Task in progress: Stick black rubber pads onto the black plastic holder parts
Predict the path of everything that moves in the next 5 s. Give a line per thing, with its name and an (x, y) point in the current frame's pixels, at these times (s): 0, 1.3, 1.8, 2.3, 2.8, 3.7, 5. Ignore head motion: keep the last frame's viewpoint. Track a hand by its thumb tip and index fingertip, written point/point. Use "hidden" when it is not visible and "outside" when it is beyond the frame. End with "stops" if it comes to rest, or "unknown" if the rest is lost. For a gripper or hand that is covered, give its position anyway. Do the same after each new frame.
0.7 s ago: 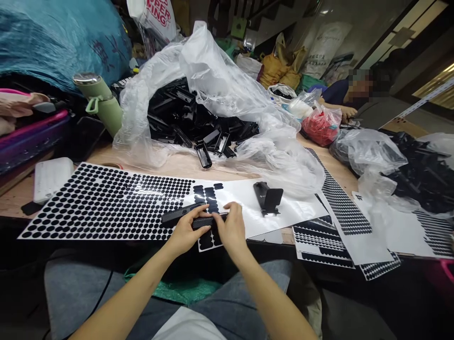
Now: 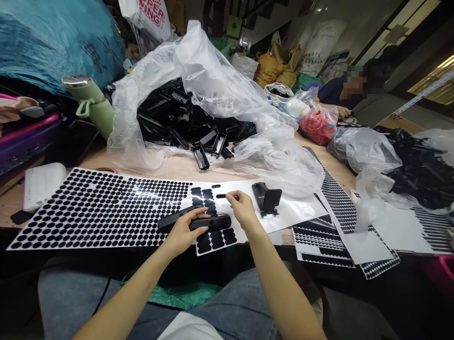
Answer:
black plastic holder part: (211, 223) (211, 223) (207, 245) hidden hidden hidden hidden
black plastic holder part: (175, 219) (175, 219) (175, 219) (187, 216) (201, 259) hidden hidden
black plastic holder part: (201, 158) (201, 158) (201, 158) (201, 158) (201, 158) (184, 195) (193, 206)
black rubber pad: (221, 195) (223, 218) hidden hidden hidden hidden hidden
left hand: (207, 227)/(209, 208) (209, 227)/(208, 209) (200, 251)/(205, 226) (188, 221)/(182, 214) (189, 281)/(199, 267) (180, 189)/(180, 196) (201, 214)/(197, 198)
right hand: (227, 194)/(227, 198) (231, 219)/(230, 222) (220, 240)/(221, 228) (198, 288)/(198, 272) (224, 267)/(220, 267) (213, 159)/(213, 155) (327, 284)/(328, 280)

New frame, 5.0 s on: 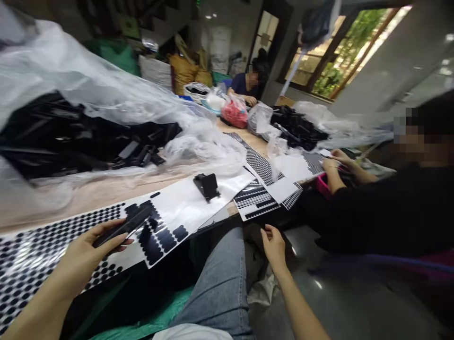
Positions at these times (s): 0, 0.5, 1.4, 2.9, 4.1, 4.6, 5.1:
black plastic holder part: (124, 230) (129, 241) (135, 241) (139, 238) (138, 239) (138, 296) hidden
left hand: (130, 232)/(126, 219) (128, 247)/(130, 231) (136, 245)/(137, 231) (137, 246)/(137, 232) (134, 247)/(137, 231) (101, 226)/(107, 209) (47, 181)/(57, 178)
right hand: (262, 230)/(263, 227) (120, 208)/(121, 210) (141, 227)/(144, 231) (140, 216)/(144, 219) (132, 240)/(134, 244) (138, 287)/(145, 274) unknown

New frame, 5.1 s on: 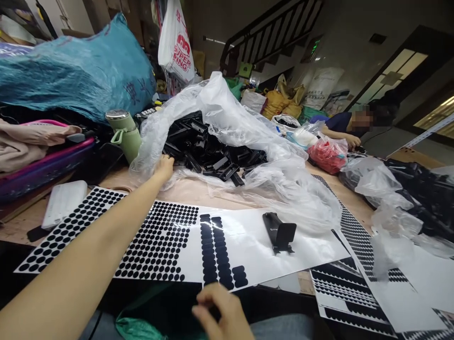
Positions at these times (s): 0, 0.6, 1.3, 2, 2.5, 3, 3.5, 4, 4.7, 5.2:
black plastic holder part: hidden (169, 213) (191, 261) (195, 270) (206, 247) (214, 249) (211, 251) (209, 253) (210, 254) (217, 279)
left hand: (174, 166)/(178, 165) (174, 199)/(179, 203) (207, 237)/(207, 250) (211, 245)/(211, 260) (208, 250)/(210, 238) (218, 259)/(216, 241) (218, 260)/(216, 242) (214, 261)/(215, 243) (212, 260)/(215, 243) (205, 266)/(213, 236)

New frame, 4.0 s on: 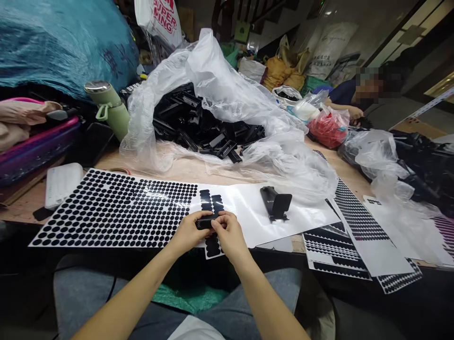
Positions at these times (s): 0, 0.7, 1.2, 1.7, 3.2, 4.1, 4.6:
black plastic holder part: (208, 223) (209, 223) (215, 242) hidden hidden hidden hidden
left hand: (212, 229)/(213, 214) (211, 229)/(213, 214) (204, 232)/(210, 207) (184, 138)/(188, 139) (205, 216)/(203, 224) (211, 217)/(209, 224) (206, 216)/(205, 224)
right hand: (215, 221)/(214, 225) (216, 221)/(213, 226) (216, 249)/(219, 240) unknown

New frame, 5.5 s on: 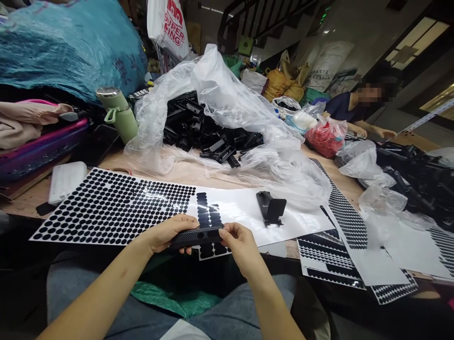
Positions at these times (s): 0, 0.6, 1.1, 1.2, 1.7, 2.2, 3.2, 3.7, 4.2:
black plastic holder part: hidden hidden hidden hidden hidden (215, 149) (210, 227) (209, 231) (187, 233)
left hand: (202, 224)/(197, 233) (204, 225)/(198, 234) (204, 227)/(200, 235) (204, 225)/(199, 233) (211, 235)/(208, 240) (230, 154)/(230, 156) (205, 217)/(207, 222) (205, 221)/(207, 227) (183, 224)/(183, 229)
right hand: (221, 229)/(222, 234) (225, 230)/(225, 235) (223, 228)/(231, 225) (228, 225)/(232, 227) (237, 246)/(237, 251) (242, 233)/(244, 240) (235, 223)/(235, 230) (234, 225)/(233, 231) (212, 206)/(213, 207)

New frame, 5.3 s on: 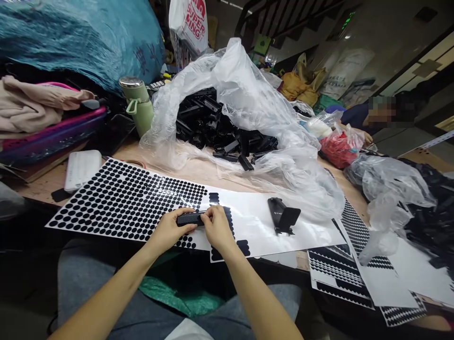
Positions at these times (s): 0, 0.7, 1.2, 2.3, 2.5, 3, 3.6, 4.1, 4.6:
black plastic holder part: hidden hidden (230, 142) (203, 196) (211, 203) (220, 212) (212, 228) (213, 225) (207, 226)
black rubber pad: hidden hidden hidden hidden hidden hidden hidden (225, 207) (210, 223)
left hand: (197, 225)/(196, 212) (217, 217)/(216, 197) (232, 150)/(228, 140) (200, 207)/(206, 191) (210, 213)/(218, 197) (219, 221)/(226, 204) (207, 237)/(217, 222) stops
right hand: (205, 214)/(204, 219) (238, 211)/(241, 212) (251, 224)/(251, 230) (218, 206)/(216, 211) (229, 201)/(227, 206) (236, 208)/(234, 211) (229, 207)/(231, 206) (231, 208)/(228, 210) (216, 226)/(215, 230)

